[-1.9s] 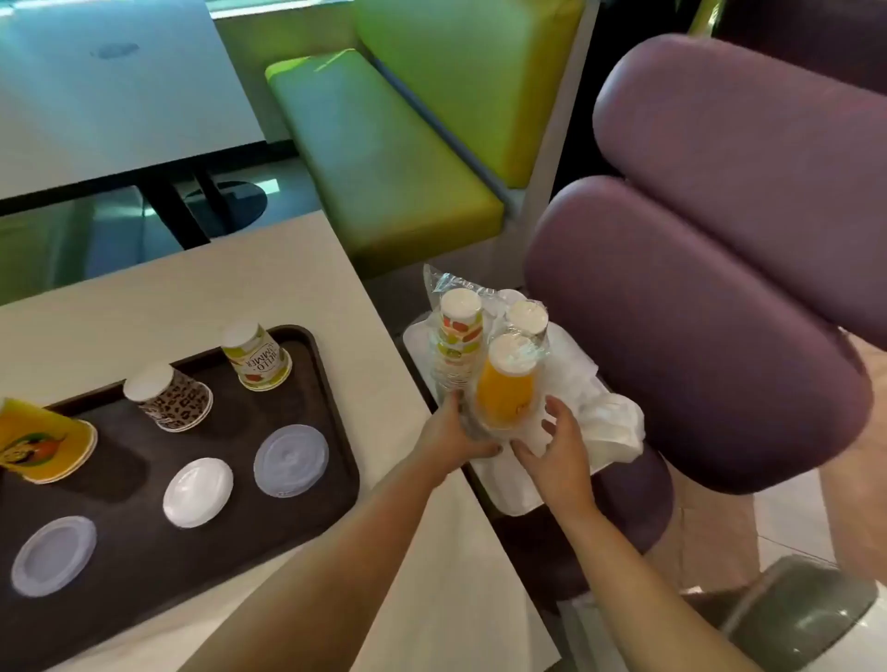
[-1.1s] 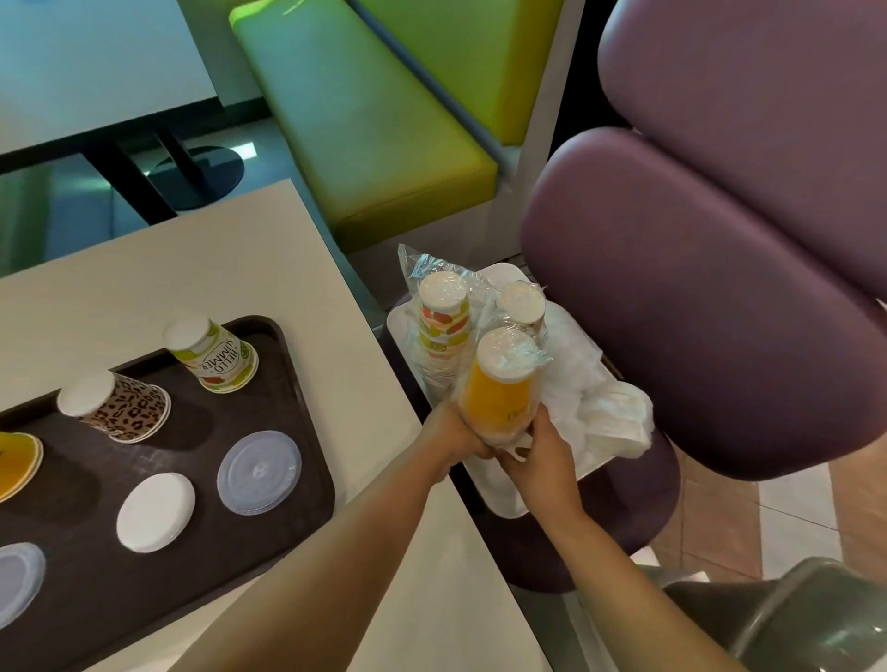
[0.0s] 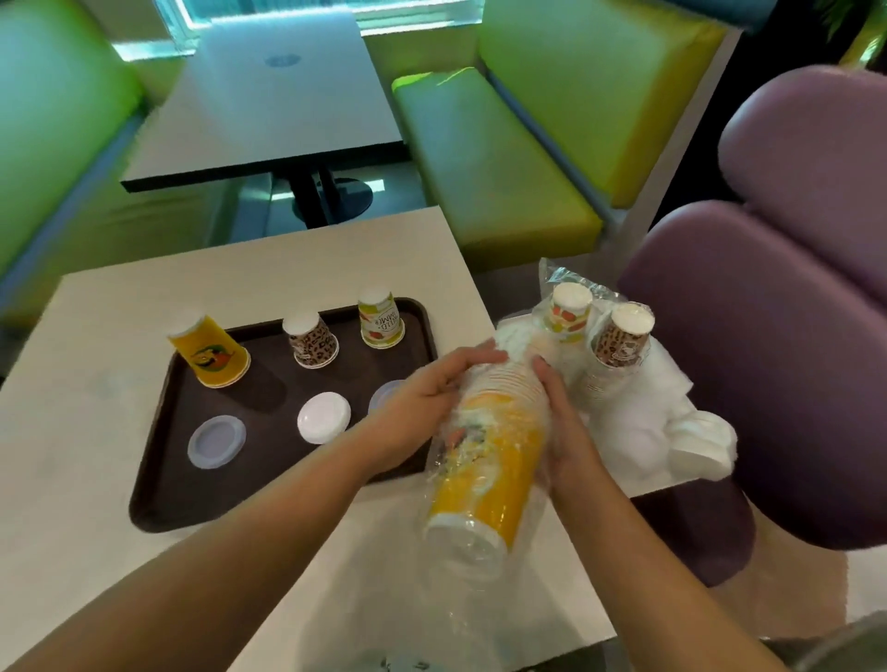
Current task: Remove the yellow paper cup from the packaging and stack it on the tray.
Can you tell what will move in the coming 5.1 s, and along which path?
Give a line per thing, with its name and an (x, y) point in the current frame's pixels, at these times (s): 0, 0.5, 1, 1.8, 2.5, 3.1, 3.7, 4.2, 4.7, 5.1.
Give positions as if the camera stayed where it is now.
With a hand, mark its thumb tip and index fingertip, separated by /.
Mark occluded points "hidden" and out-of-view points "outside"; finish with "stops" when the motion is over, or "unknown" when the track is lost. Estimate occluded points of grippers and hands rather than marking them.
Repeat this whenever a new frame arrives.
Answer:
stack of yellow paper cups in plastic sleeve: (492, 443) (354, 443) (309, 468) (345, 476) (304, 468) (279, 431) (155, 490) (184, 493) (84, 452) (112, 426)
left hand: (470, 397)/(503, 362) (362, 471)/(360, 373) (331, 538)/(307, 441) (348, 566)/(342, 502) (334, 510)/(278, 426) (310, 491)/(248, 410) (167, 576)/(96, 429) (209, 547)/(154, 477) (125, 490)/(81, 395) (163, 451)/(117, 365)
right hand: (528, 356)/(499, 363) (311, 421)/(375, 337) (264, 530)/(300, 415) (315, 555)/(343, 500) (307, 553)/(332, 429) (216, 478)/(295, 374) (100, 571)/(191, 445) (150, 584)/(201, 474) (55, 419)/(132, 344) (106, 409)/(168, 364)

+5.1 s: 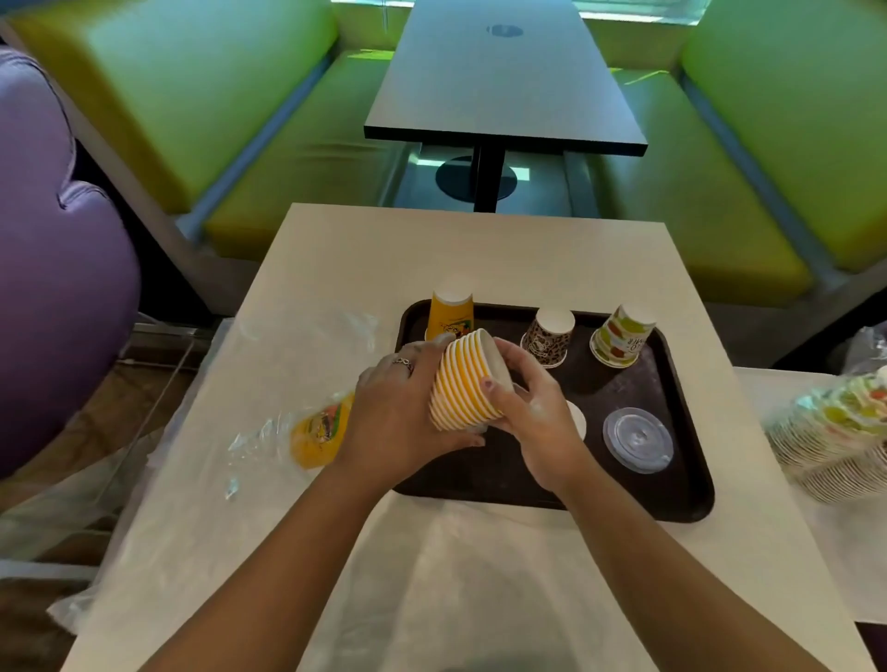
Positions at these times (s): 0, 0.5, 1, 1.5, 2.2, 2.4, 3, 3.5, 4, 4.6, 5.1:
stack of yellow paper cups in plastic sleeve: (441, 392) (447, 371) (435, 369) (416, 347) (402, 336) (400, 334) (397, 337) (388, 361) (383, 348) (379, 337) (381, 340)
yellow paper cup: hidden hidden (458, 336) (455, 303) (456, 290) (460, 312) (456, 280) (456, 280) (456, 280) (456, 280) hidden
yellow paper cup: hidden hidden hidden hidden hidden hidden hidden (401, 308) (432, 285) (455, 267) (461, 304)
left hand: (489, 435)/(447, 330) (487, 398)/(446, 331) (476, 376)/(434, 321) (462, 351)/(417, 294) (447, 345)/(398, 284) (447, 345)/(397, 285) (442, 341)/(395, 288) (437, 365)/(386, 301) (435, 349)/(383, 294) (430, 344)/(373, 284) (431, 349)/(377, 287)
right hand: (479, 383)/(484, 341) (456, 370)/(468, 337) (458, 352)/(444, 296) (507, 312)/(458, 253) (437, 328)/(471, 287) (435, 340)/(471, 306) (401, 332)/(411, 281) (403, 327)/(407, 268) (475, 313)/(440, 245) (442, 317)/(475, 277) (440, 340)/(484, 293)

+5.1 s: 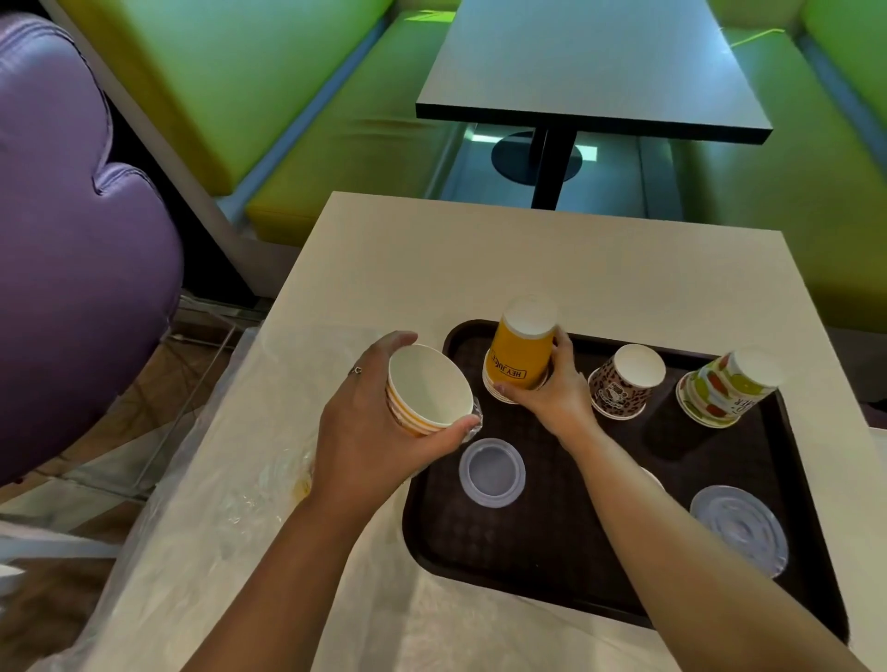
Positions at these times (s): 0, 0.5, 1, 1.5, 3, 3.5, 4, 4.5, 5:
stack of yellow paper cups in plastic sleeve: (417, 406) (388, 406) (387, 420) (405, 417) (483, 451) (483, 447) (448, 425) stops
yellow paper cup: (521, 346) (514, 369) (514, 369) (514, 369) (514, 369) (514, 369) (514, 369) hidden hidden
yellow paper cup: hidden hidden hidden hidden (524, 406) (520, 406) (550, 255) (525, 338) (510, 330)
left hand: (481, 427)/(416, 331) (450, 401)/(360, 310) (433, 454)/(354, 372) (438, 461)/(378, 388) (541, 465)/(484, 364) (545, 463)/(487, 362) (501, 424)/(438, 356) (505, 424)/(441, 357) (508, 430)/(446, 362)
right hand: (490, 380)/(547, 321) (389, 474)/(428, 347) (391, 477)/(422, 366) (407, 408)/(452, 310) (524, 391)/(528, 326) (556, 420)/(466, 362) (529, 326)/(570, 248) (505, 379)/(539, 329) (489, 395)/(500, 332)

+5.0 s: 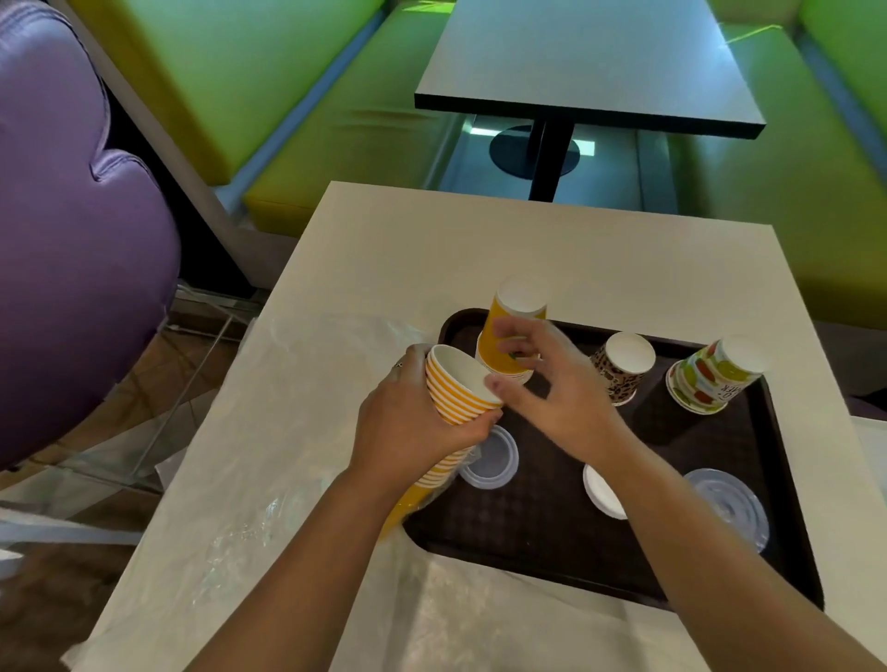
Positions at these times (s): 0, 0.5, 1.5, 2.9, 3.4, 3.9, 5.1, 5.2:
stack of yellow paper cups in plastic sleeve: (450, 406) (456, 423) (445, 413) (443, 409) (441, 401) (437, 410) stops
yellow paper cup: hidden (487, 391) (503, 263) (621, 237) (617, 257) (526, 160) (492, 324) (492, 324)
left hand: (502, 410)/(442, 346) (515, 435)/(465, 356) (497, 422)/(443, 339) (494, 418)/(450, 345) (504, 410)/(445, 335) (483, 415)/(436, 340) (492, 427)/(437, 343) (493, 435)/(436, 346)
right hand: (484, 374)/(495, 315) (480, 392)/(477, 326) (534, 281)/(532, 234) (583, 299)/(600, 243) (602, 286)/(638, 254) (500, 219)/(528, 162) (425, 422)/(433, 330) (424, 427)/(432, 342)

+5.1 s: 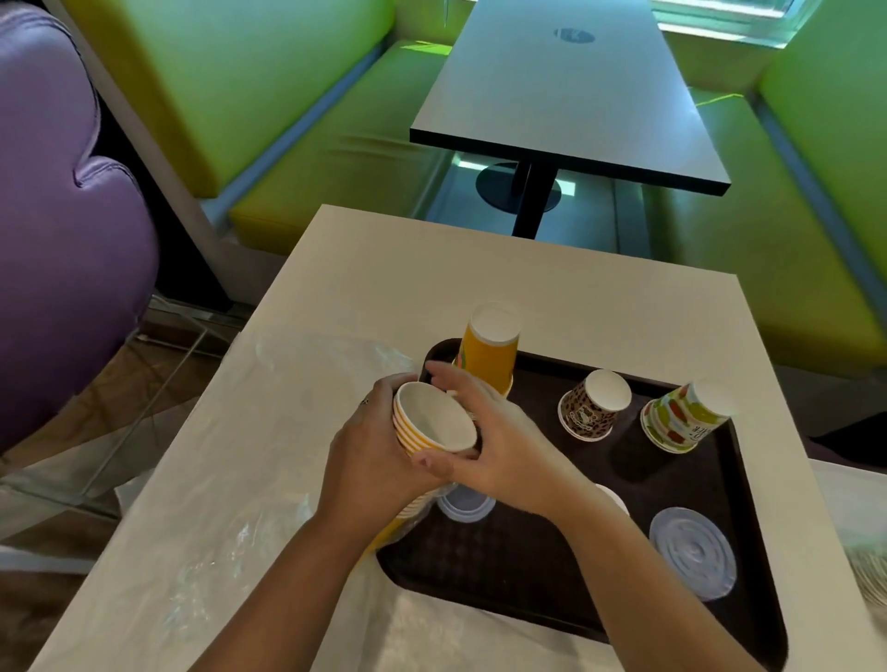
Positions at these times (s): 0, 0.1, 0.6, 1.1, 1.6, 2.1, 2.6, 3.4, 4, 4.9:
stack of yellow paper cups in plastic sleeve: (421, 438) (421, 443) (422, 472) (428, 476) (428, 458) (425, 452) (424, 450) (407, 485) (409, 480) (393, 462)
yellow paper cup: hidden hidden (444, 442) (456, 456) (484, 267) (490, 334) (489, 346) (489, 346) hidden hidden
yellow paper cup: hidden hidden hidden hidden hidden hidden hidden (442, 445) (442, 421) (494, 344)
left hand: (477, 463)/(425, 374) (477, 470)/(423, 378) (483, 487)/(437, 394) (490, 486)/(440, 400) (479, 479)/(424, 384) (481, 476)/(425, 383) (480, 475)/(422, 382) (471, 494)/(418, 412) (466, 482)/(412, 403) (447, 480)/(388, 392)
right hand: (410, 456)/(421, 362) (409, 461)/(419, 374) (429, 445)/(441, 363) (480, 435)/(406, 377) (466, 328)/(505, 240) (461, 375)/(504, 327) (481, 363)/(540, 316) (437, 468)/(444, 356) (515, 421)/(451, 358) (461, 383)/(509, 335)

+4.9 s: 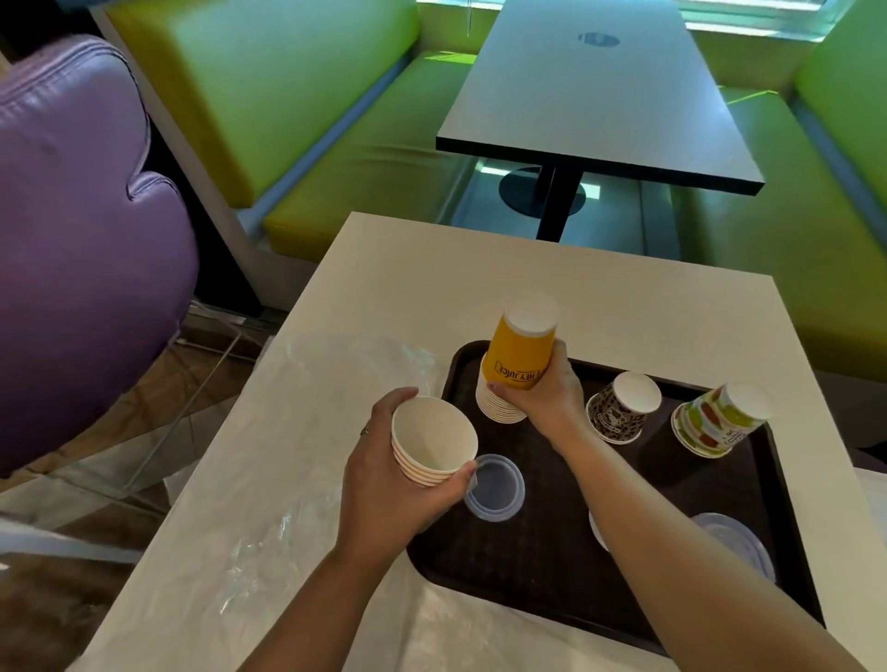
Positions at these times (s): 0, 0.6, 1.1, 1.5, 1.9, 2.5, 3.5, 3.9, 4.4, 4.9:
stack of yellow paper cups in plastic sleeve: (425, 456) (421, 459) (420, 469) (444, 458) (442, 473) (437, 459) (434, 453) (432, 458) (435, 473) (435, 481)
yellow paper cup: hidden hidden hidden hidden (477, 435) (505, 320) (525, 339) (521, 345) stops
left hand: (477, 475)/(420, 389) (478, 478)/(411, 390) (469, 511)/(403, 416) (493, 469)/(443, 394) (500, 481)/(451, 401) (488, 475)/(432, 394) (484, 474)/(432, 386) (486, 475)/(425, 387) (487, 501)/(440, 411) (498, 497)/(448, 413)
right hand: (489, 383)/(536, 337) (431, 448)/(461, 357) (419, 467)/(447, 378) (442, 443)/(456, 382) (475, 446)/(472, 351) (530, 380)/(551, 273) (489, 384)/(532, 340) (499, 384)/(547, 329) (427, 484)/(438, 392) (499, 481)/(453, 405)

